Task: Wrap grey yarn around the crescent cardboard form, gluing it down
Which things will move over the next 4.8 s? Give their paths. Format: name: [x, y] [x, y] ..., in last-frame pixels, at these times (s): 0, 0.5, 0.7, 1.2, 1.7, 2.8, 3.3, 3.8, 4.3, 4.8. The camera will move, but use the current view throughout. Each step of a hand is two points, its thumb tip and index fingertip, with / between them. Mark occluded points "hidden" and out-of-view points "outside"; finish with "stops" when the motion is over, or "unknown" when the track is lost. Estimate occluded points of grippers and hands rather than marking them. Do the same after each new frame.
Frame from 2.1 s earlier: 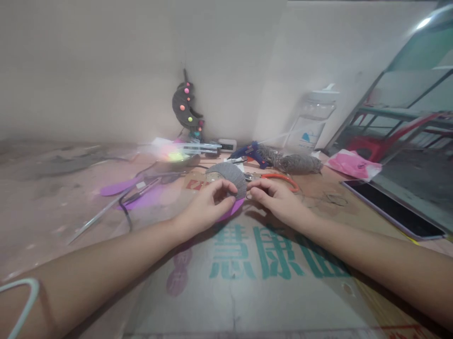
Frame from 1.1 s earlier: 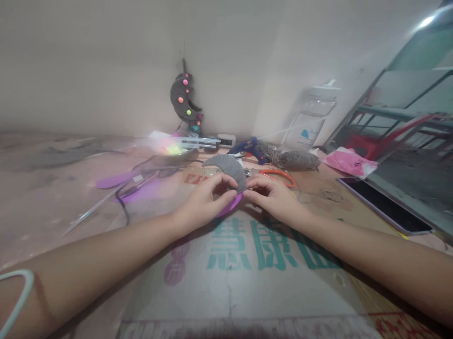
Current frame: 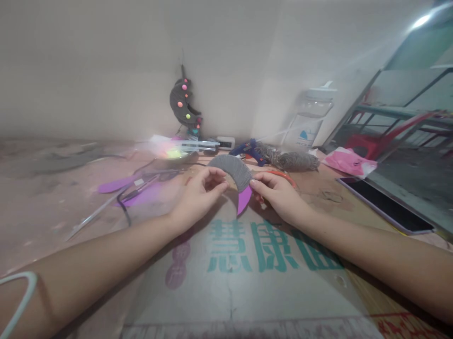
purple crescent form wrapped in grey yarn: [239, 172] [237, 175] [236, 176] [235, 175] [230, 176] [231, 183] [230, 182] [229, 183] [228, 179] [229, 183]
grey yarn strand: [251, 183] [250, 185] [248, 186] [249, 185] hidden [245, 193] [244, 193] [243, 193] [245, 188] [245, 194]
left hand: [227, 184]/[224, 178] [228, 191]/[228, 187] [222, 192]/[224, 190] [224, 189]/[224, 191] [231, 182]/[222, 196] [234, 189]/[223, 204] [234, 189]/[222, 205] [236, 191]/[224, 210] [231, 186]/[222, 202] [236, 193]/[224, 212]
right hand: [249, 182]/[251, 188] [248, 183]/[250, 188] [245, 185]/[248, 190] [246, 184]/[248, 188] [241, 193]/[241, 193] [243, 192]/[248, 201] [241, 197]/[244, 201] [242, 196]/[247, 203] [243, 191]/[244, 195] [242, 195]/[249, 202]

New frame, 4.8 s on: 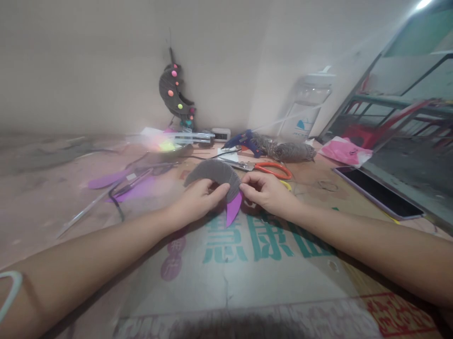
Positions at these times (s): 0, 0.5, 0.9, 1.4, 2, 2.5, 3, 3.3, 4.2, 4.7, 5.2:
purple crescent form wrapped in grey yarn: [224, 175] [222, 169] [220, 165] [225, 167] [226, 169] [224, 168] [225, 168] [226, 168] [227, 165] [227, 168] [224, 165]
grey yarn strand: [241, 186] [242, 173] [239, 180] [241, 183] [241, 180] [244, 175] [240, 182] [241, 182] hidden hidden hidden
left hand: [231, 185]/[220, 204] [224, 174]/[218, 192] [224, 170]/[216, 187] [223, 171]/[216, 190] [229, 180]/[220, 195] [226, 176]/[216, 193] [230, 179]/[219, 196] [231, 179]/[221, 196] [228, 178]/[222, 193] [232, 181]/[222, 193] [228, 179]/[220, 189]
right hand: [238, 186]/[245, 194] [244, 174]/[244, 171] [238, 183]/[241, 190] [237, 188]/[241, 197] [240, 180]/[248, 193] [242, 175]/[247, 193] [238, 183]/[244, 191] [238, 182]/[247, 191] [235, 186]/[245, 200] [236, 184]/[244, 197] [236, 189]/[238, 187]

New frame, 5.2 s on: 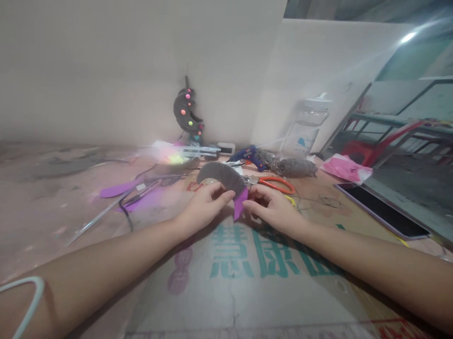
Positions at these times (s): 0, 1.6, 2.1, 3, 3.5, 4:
purple crescent form wrapped in grey yarn: [231, 179] [213, 174] [217, 175] [216, 176] [214, 175] [210, 175]
blue hot glue gun: [247, 154] [247, 154] [248, 154] [271, 143] [273, 182] [271, 193]
left hand: [234, 192]/[226, 203] [219, 176]/[217, 189] [224, 179]/[220, 188] [222, 177]/[220, 187] [220, 176]/[218, 183] [218, 179]/[215, 190]
right hand: [242, 203]/[243, 200] [278, 194]/[272, 184] [257, 165]/[258, 157] [261, 155]/[259, 159] [264, 188]/[263, 188] [260, 200]/[261, 199]

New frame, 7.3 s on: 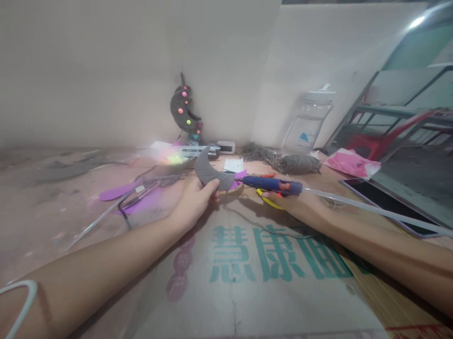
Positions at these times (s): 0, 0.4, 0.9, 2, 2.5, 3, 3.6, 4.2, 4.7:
purple crescent form wrapped in grey yarn: [212, 175] [213, 176] [214, 176] [220, 181] [218, 178] [213, 175] [222, 181] [229, 190] [232, 190]
blue hot glue gun: hidden [273, 184] [274, 183] [251, 149] [247, 153] stops
grey yarn strand: [251, 221] [251, 221] [251, 221] [251, 221] [251, 221] [251, 221] [234, 206] [243, 193] [260, 187]
left hand: [220, 182]/[216, 192] [220, 181]/[216, 194] [221, 182]/[216, 191] [224, 184]/[218, 191] [224, 183]/[218, 191] [224, 180]/[224, 187] [229, 188]/[222, 169] [239, 210]/[237, 190] [240, 212]/[236, 193]

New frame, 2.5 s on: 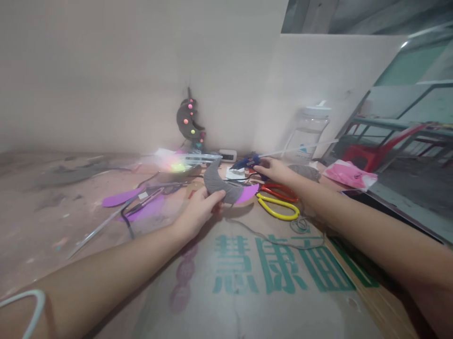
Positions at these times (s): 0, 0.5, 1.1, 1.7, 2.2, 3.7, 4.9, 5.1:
purple crescent form wrapped in grey yarn: [221, 186] [216, 184] [226, 190] [232, 199] [235, 199] [237, 202] [233, 195] [231, 194]
grey yarn strand: [253, 231] [253, 231] [236, 215] [246, 202] [262, 196] [261, 206] [261, 191] [257, 205]
left hand: [227, 192]/[221, 199] [228, 189]/[226, 195] [232, 197]/[225, 178] [242, 219]/[240, 199] [242, 221]/[238, 202] [244, 220]/[237, 201] [232, 202]/[228, 196] [231, 198]/[229, 196]
right hand: [253, 169]/[256, 164] [252, 193]/[253, 198] [235, 231]/[245, 232] [249, 197]/[255, 211] [271, 185]/[264, 196] [261, 207]/[264, 210] [268, 188]/[266, 189] [257, 206]/[263, 220]

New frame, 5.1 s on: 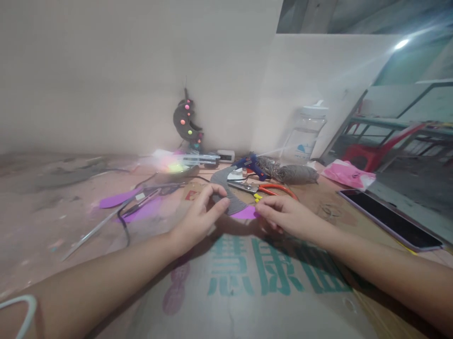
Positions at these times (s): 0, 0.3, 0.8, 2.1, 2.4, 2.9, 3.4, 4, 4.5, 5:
purple crescent form wrapped in grey yarn: [227, 195] [230, 191] [228, 200] [232, 196] [233, 198] [235, 193] [236, 189] [235, 192] [238, 191] [239, 194]
grey yarn strand: [253, 205] [253, 208] [248, 214] [245, 217] [245, 217] [249, 208] [251, 209] [247, 199] [247, 214] [249, 209]
left hand: [227, 199]/[225, 197] [229, 194]/[225, 177] [240, 217]/[240, 193] [234, 209]/[240, 208] [233, 205]/[240, 206] unknown
right hand: [253, 207]/[259, 221] [249, 208]/[253, 218] [246, 216]/[245, 223] [248, 218]/[248, 223] [248, 218]/[248, 223] [253, 208]/[253, 207] [248, 212]/[253, 220] [252, 206]/[249, 201] [248, 213]/[250, 221] [251, 208]/[256, 223]

